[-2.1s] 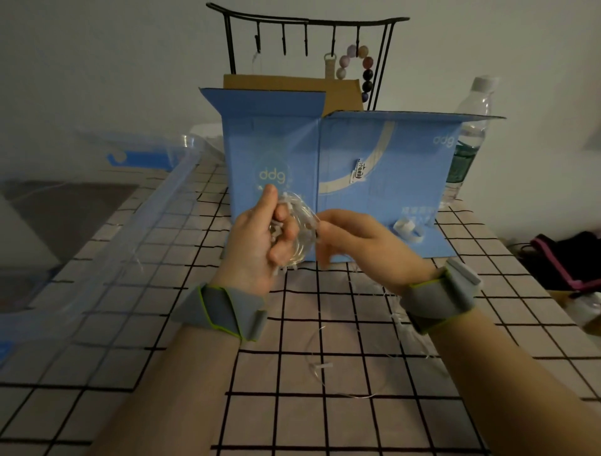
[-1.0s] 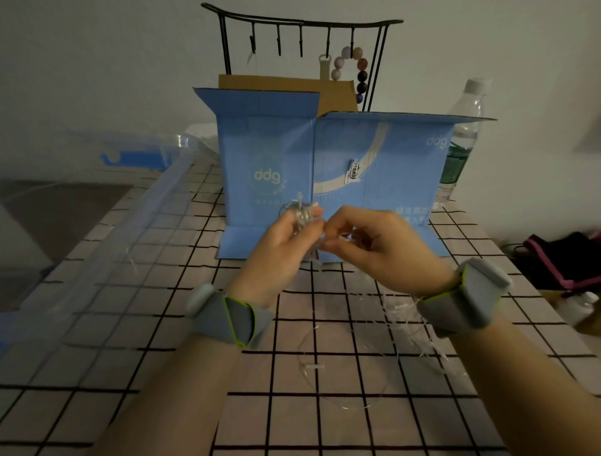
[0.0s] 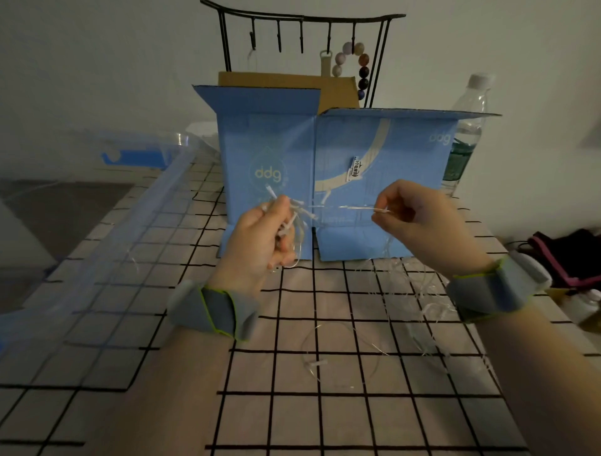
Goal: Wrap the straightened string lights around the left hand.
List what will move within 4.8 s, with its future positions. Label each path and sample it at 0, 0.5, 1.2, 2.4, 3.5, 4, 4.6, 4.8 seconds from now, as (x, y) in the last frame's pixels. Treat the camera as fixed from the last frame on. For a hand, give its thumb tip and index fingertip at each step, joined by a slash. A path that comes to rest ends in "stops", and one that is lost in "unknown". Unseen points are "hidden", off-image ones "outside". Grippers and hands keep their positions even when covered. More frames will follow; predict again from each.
clear wire string lights: (295, 224) (287, 219) (304, 233) (283, 203) (309, 221) (324, 238) (295, 239) (288, 242)
left hand: (282, 194)/(289, 222) (255, 181)/(266, 205) (287, 196)/(284, 236) (302, 203)/(318, 204) (319, 219)/(338, 232) (352, 243)/(361, 261) (298, 210)/(311, 242) (286, 206)/(293, 237)
right hand: (371, 214)/(376, 214) (371, 254)/(368, 245) (305, 227)/(303, 232) (339, 250)/(340, 249) (322, 254)/(323, 254) (352, 233)/(347, 212) (404, 186)/(400, 194) (449, 171)/(443, 193)

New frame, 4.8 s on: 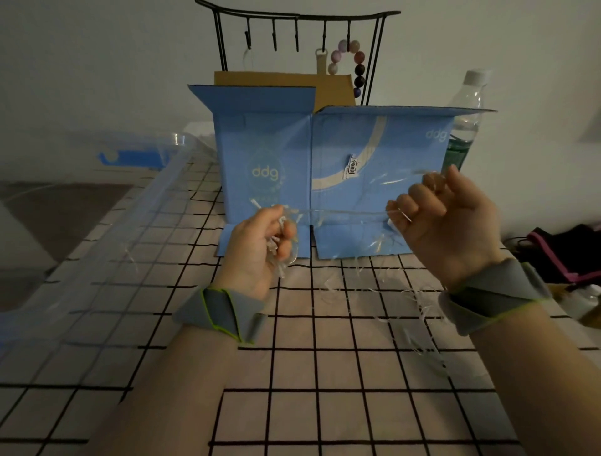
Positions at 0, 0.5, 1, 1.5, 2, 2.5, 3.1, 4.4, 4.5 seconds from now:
clear wire string lights: (285, 240) (270, 229) (256, 222) (269, 216) (259, 215) (248, 220) (261, 220) (278, 218) (283, 220)
left hand: (282, 205)/(289, 235) (254, 192)/(259, 205) (234, 185)/(241, 198) (249, 180)/(257, 212) (232, 184)/(233, 205) (224, 188)/(230, 205) (235, 184)/(249, 199) (259, 189)/(286, 199) (265, 196)/(283, 200)
right hand: (444, 167)/(437, 189) (427, 193)/(431, 180) (425, 274)/(387, 258) (306, 237)/(292, 215) (343, 217)/(337, 223) (395, 205)/(409, 217) (389, 237)/(400, 252) (317, 259)/(316, 267) (306, 270)/(306, 278)

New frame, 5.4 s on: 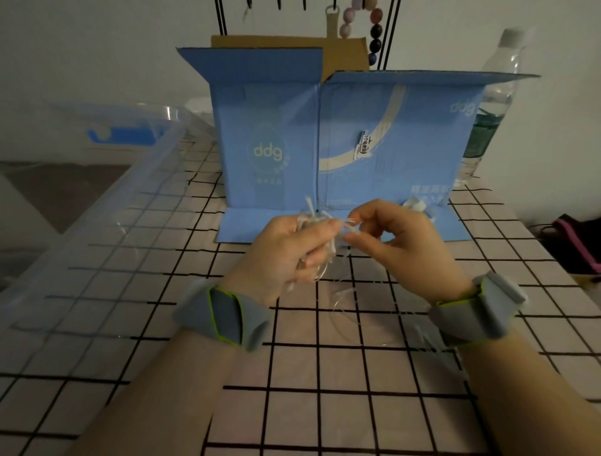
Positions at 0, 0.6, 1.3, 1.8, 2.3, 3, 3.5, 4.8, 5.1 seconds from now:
clear wire string lights: (319, 244) (270, 203) (293, 215) (310, 223) (310, 225) (339, 223) (348, 241) (312, 224) (328, 233)
left hand: (341, 221)/(336, 255) (235, 166)/(233, 200) (267, 173)/(265, 210) (286, 173)/(262, 224) (299, 190)/(319, 214) (347, 215)/(363, 247) (340, 206)/(343, 257) (276, 175)/(286, 217) (295, 183)/(296, 225)
right hand: (341, 231)/(347, 228) (368, 210)/(372, 227) (342, 256)/(345, 192) (329, 226)/(344, 256) (305, 269)/(314, 267) (345, 231)/(368, 237) (365, 239)/(359, 219) (362, 245)/(356, 216) (326, 244)/(321, 238)

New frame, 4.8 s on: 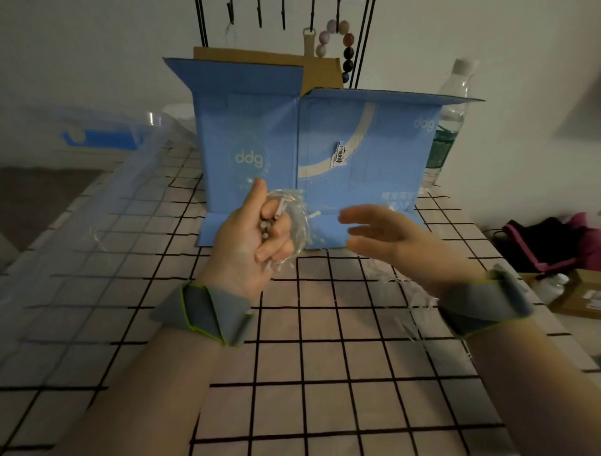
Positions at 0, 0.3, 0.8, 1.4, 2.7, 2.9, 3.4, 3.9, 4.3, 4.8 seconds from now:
clear wire string lights: (295, 224) (309, 232) (314, 249) (280, 217) (268, 212) (268, 215) (289, 222) (303, 235) (295, 223) (274, 203)
left hand: (260, 178)/(271, 216) (278, 185)/(282, 224) (302, 198)/(277, 244) (254, 184)/(284, 202) (223, 181)/(233, 212) (221, 184)/(230, 214) (249, 180)/(251, 220) (265, 185)/(275, 226) (248, 177)/(274, 211) (274, 184)/(292, 185)
right hand: (341, 244)/(334, 218) (308, 243)/(303, 238) (333, 211)/(333, 227) (297, 290)/(285, 291) (410, 172)/(431, 201) (434, 147)/(436, 163) (356, 248)/(360, 206) (318, 237)/(312, 238) (323, 229)/(321, 253) (307, 274)/(282, 257)

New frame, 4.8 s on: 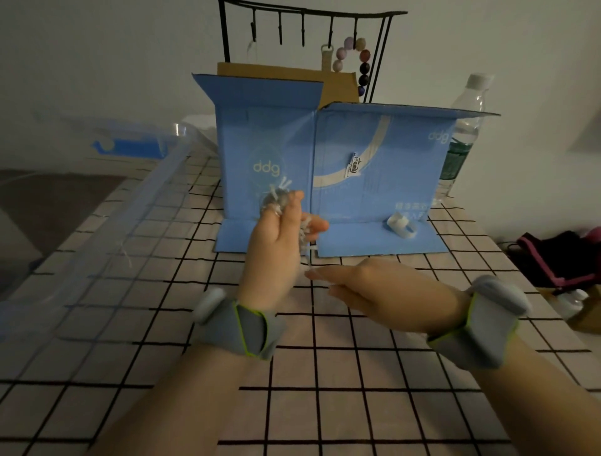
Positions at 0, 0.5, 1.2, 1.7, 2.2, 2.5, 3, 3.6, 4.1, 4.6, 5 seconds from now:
clear wire string lights: (291, 212) (326, 261) (295, 224) (286, 227) (270, 215) (259, 218) (243, 214) (236, 213) (233, 215) (307, 231) (299, 226)
left hand: (292, 193)/(310, 194) (328, 214)/(351, 253) (259, 188)/(265, 214) (250, 197)/(264, 215) (231, 188)/(248, 214) (224, 188)/(241, 211) (208, 191)/(228, 201) (200, 191)/(221, 202) (202, 191)/(222, 204) (282, 190)/(286, 221) (267, 186)/(271, 214)
right hand: (322, 280)/(298, 263) (327, 234)/(341, 242) (369, 221)/(377, 237) (401, 194)/(404, 185) (425, 256)/(405, 242) (432, 236)/(432, 240) (489, 234)/(495, 233) (461, 262)/(462, 285) (463, 236)/(449, 233) (374, 234)/(367, 196) (325, 227)/(319, 242)

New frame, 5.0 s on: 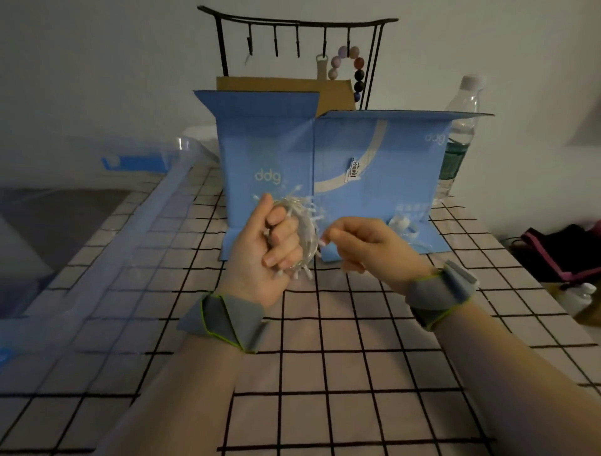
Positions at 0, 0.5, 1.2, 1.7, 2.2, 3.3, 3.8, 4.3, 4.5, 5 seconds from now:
clear wire string lights: (303, 233) (291, 233) (333, 260) (338, 265) (308, 236) (334, 259) (346, 262) (346, 266) (345, 278) (348, 274)
left hand: (270, 196)/(276, 224) (273, 204)/(295, 218) (329, 225)/(330, 270) (311, 212)/(322, 256) (280, 193)/(308, 213) (337, 232)/(344, 271) (328, 220)/(330, 264) (329, 223)/(343, 269) (333, 238)/(353, 260) (346, 239)/(347, 255)
right hand: (328, 233)/(323, 248) (316, 275)/(325, 284) (337, 239)/(345, 231) (336, 247)/(323, 249) (350, 239)/(362, 266) (343, 242)/(355, 252) (354, 228)/(357, 246) (352, 226)/(341, 239) (356, 228)/(345, 244) (354, 236)/(342, 242)

